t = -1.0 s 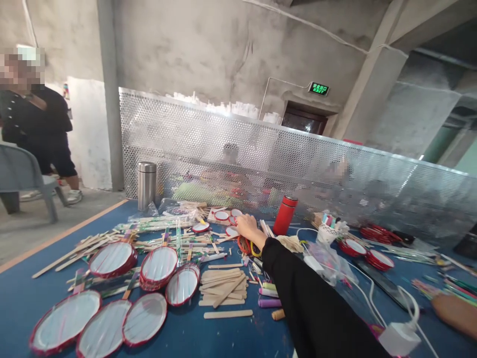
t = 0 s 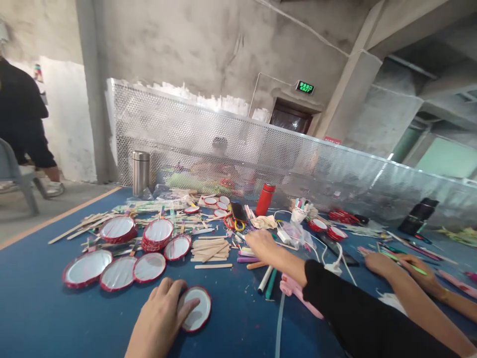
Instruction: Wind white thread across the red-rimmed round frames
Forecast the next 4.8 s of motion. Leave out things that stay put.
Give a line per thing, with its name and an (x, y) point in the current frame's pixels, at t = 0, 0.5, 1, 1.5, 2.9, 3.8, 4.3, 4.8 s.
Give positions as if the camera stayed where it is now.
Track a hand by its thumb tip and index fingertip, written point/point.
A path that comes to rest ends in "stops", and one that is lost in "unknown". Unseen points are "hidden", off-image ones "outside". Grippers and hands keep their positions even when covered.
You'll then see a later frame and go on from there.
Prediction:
red-rimmed round frame: (194, 309) (193, 320) (185, 306) (196, 299) outside outside outside outside
left hand: (191, 299)/(187, 292) (188, 302)/(184, 305) (184, 287)/(180, 287) (192, 296)/(193, 280) (193, 351)/(194, 339) (193, 356)/outside (191, 344)/(190, 347) (187, 330)/(188, 334)
right hand: (247, 249)/(249, 244) (248, 231)/(249, 227) (252, 230)/(253, 226) (235, 267)/(236, 268) (200, 335)/(203, 335) (210, 337)/(215, 312) (208, 344)/(206, 352) outside

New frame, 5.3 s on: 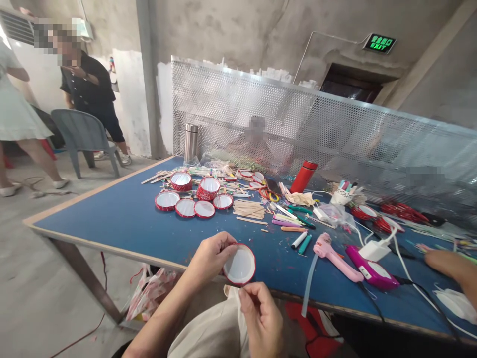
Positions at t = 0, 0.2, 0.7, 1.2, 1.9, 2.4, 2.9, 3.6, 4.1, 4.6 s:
red-rimmed round frame: (239, 265) (238, 261) (238, 258) (237, 256) (237, 263) (239, 265) (239, 265) (234, 282) stops
left hand: (234, 246)/(236, 250) (232, 244)/(234, 247) (230, 241)/(232, 244) (231, 240)/(233, 242) (236, 246)/(237, 248) (237, 248)/(237, 253) (237, 247)/(238, 254) (239, 261)/(243, 251) (237, 258)/(239, 259) (238, 258)/(235, 261)
right hand: (243, 290)/(239, 300) (229, 295)/(225, 302) (231, 287)/(225, 284) (253, 276)/(253, 262) (251, 253)/(245, 251) (282, 202)/(287, 199) unknown

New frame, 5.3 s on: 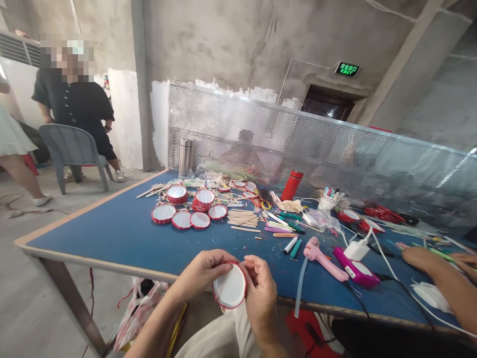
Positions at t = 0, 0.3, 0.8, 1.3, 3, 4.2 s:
red-rimmed round frame: (230, 285) (229, 283) (230, 290) (234, 285) (234, 274) (227, 281)
left hand: (234, 266)/(238, 267) (235, 263)/(235, 267) (233, 270)/(236, 273) (235, 267)/(237, 270) (229, 258)/(233, 257) (233, 261)/(233, 258)
right hand: (243, 265)/(243, 259) (242, 270)/(238, 255) (249, 250)/(243, 255) (251, 265)/(245, 265) unknown

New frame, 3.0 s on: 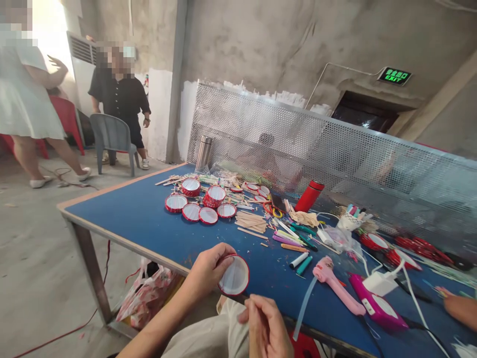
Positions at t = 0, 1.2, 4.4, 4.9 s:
red-rimmed round frame: (233, 275) (225, 281) hidden hidden

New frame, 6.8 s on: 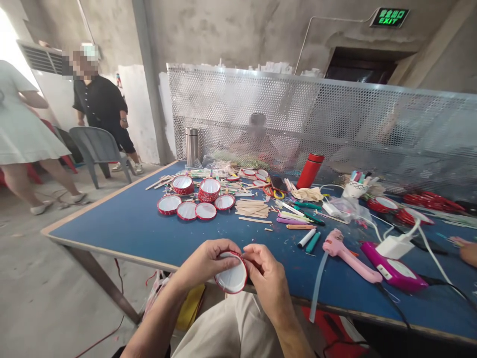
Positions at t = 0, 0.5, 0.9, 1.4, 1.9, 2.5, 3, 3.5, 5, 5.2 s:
red-rimmed round frame: (230, 272) (231, 274) (233, 270) (232, 267) (232, 269) (230, 265) (229, 265) (226, 258) (241, 247) (244, 248)
left hand: (240, 260)/(241, 261) (240, 259)/(241, 261) (237, 255)/(239, 258) (234, 251)/(237, 254) (234, 250)/(237, 254) (232, 247)/(235, 251) (231, 246)/(233, 250) (228, 239)/(228, 243) (239, 266)/(232, 231) (240, 266)/(234, 231)
right hand: (243, 259)/(241, 253) (252, 245)/(253, 247) (247, 254)/(242, 256) (253, 271)/(249, 273) (261, 274)/(255, 277) (241, 287)/(235, 292) (241, 295)/(237, 302) (248, 290)/(244, 295) (248, 246)/(252, 252) (250, 245)/(255, 252)

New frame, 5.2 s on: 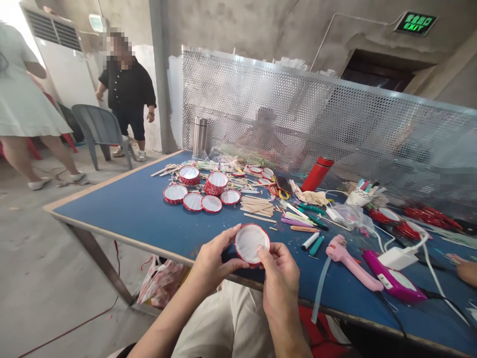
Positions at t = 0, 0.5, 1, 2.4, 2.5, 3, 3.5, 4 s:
red-rimmed round frame: (252, 245) (252, 245) (253, 247) (245, 253) (247, 254) (251, 254) stops
left hand: (246, 262)/(242, 227) (240, 264)/(242, 227) (237, 266)/(241, 229) (238, 256)/(240, 229) (238, 260)/(242, 229) (236, 273)/(244, 231) (233, 272)/(242, 232) (232, 271)/(242, 235)
right hand: (260, 243)/(263, 250) (261, 245)/(264, 250) (260, 245)/(263, 251) (256, 253)/(256, 261) (255, 254)/(257, 260) (261, 250)/(263, 255) stops

